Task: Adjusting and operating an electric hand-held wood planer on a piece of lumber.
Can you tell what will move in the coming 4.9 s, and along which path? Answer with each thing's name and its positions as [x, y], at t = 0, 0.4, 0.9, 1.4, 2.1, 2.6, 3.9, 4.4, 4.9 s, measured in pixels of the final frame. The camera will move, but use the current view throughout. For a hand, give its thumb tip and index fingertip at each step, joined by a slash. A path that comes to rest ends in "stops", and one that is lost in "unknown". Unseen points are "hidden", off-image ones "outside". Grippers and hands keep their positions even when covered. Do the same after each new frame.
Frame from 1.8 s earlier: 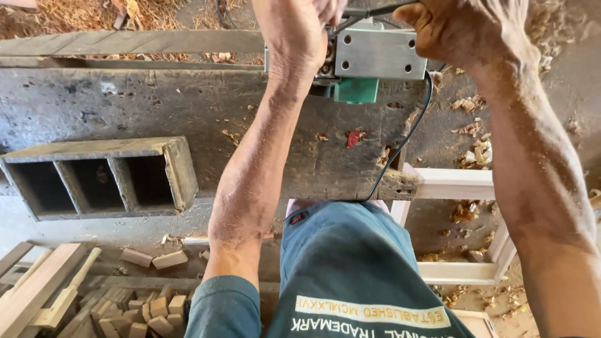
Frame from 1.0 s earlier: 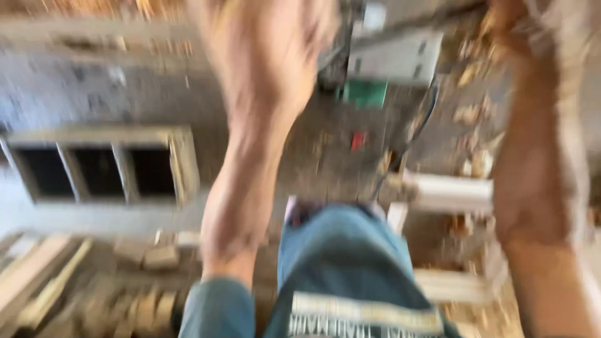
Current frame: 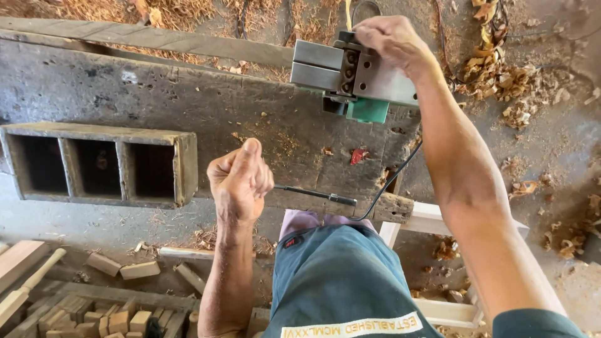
Y-shaped metal socket wrench: [285, 189] [303, 202] [293, 192] [301, 195] [306, 192] [341, 117] [380, 24] [375, 27] [378, 22]
left hand: [248, 145]/[251, 183] [320, 162]/[305, 193] [364, 177]/[349, 195] [367, 181]/[352, 194] [371, 183]/[351, 203] [295, 26]/[304, 80] unknown
right hand: [361, 42]/[355, 43] [356, 44]/[345, 34] [337, 40]/[331, 38] [340, 41]/[340, 45] [344, 46]/[351, 48] [420, 153]/[392, 144] [406, 47]/[413, 61] [389, 53]/[409, 70] [393, 48]/[414, 65]

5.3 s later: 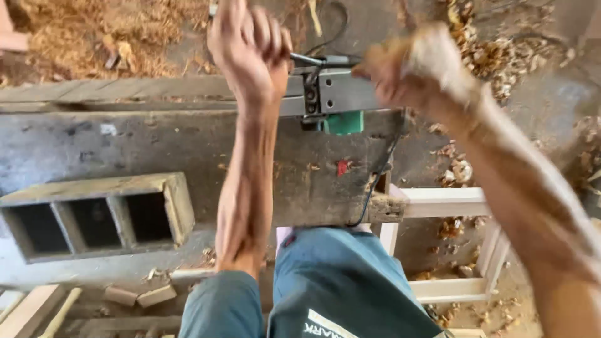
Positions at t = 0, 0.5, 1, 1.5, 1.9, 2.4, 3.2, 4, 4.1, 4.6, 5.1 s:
Y-shaped metal socket wrench: [322, 63] [332, 71] [381, 88] [378, 100] [349, 99] [328, 107] [324, 106] [361, 102] [365, 103] [373, 113] [333, 119]
left hand: [234, 13]/[255, 56] [351, 145]/[358, 156] [338, 153]/[315, 125] [333, 156]/[322, 124] [327, 159]/[319, 126] [249, 22]/[267, 48] [246, 39]/[259, 71] [382, 196]/[369, 191] [324, 157]/[319, 153] [297, 151]/[295, 149] [275, 53]/[311, 64]
right hand: [374, 79]/[383, 85] [330, 93]/[334, 90] [370, 81]/[378, 96] [365, 97]/[370, 105] [340, 115]/[359, 111] [357, 109]/[372, 117] [384, 86]/[390, 117] [345, 99]/[345, 107] [351, 106]/[353, 117] [356, 113]/[361, 119] [338, 136]/[353, 137]

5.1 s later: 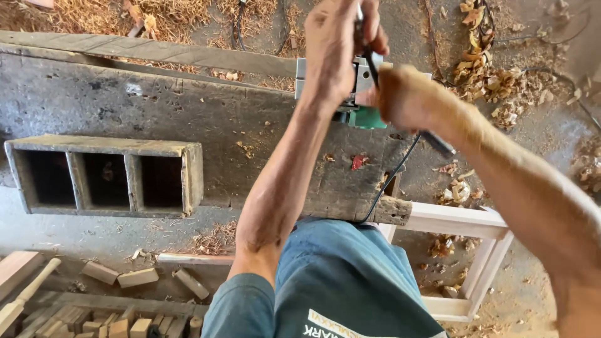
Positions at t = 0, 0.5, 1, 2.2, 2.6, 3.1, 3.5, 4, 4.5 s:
Y-shaped metal socket wrench: [377, 80] [375, 92] [368, 72] [415, 59] [416, 58] [375, 40] [394, 89] [324, 175] [311, 170]
left hand: outside/[374, 12] outside/[346, 33] [295, 43]/[302, 79] [311, 189]/[306, 178] [363, 143]/[359, 105] [350, 145]/[353, 101] [353, 151]/[357, 101] [241, 181]/[238, 169] [255, 217]/[255, 210]
right hand: [372, 105]/[385, 110] [404, 102]/[428, 140] [439, 30]/[438, 61] [388, 68]/[390, 79] [387, 54]/[393, 61] [377, 48]/[384, 50] [389, 87]/[404, 74] [322, 176]/[312, 168] [355, 102]/[357, 114]

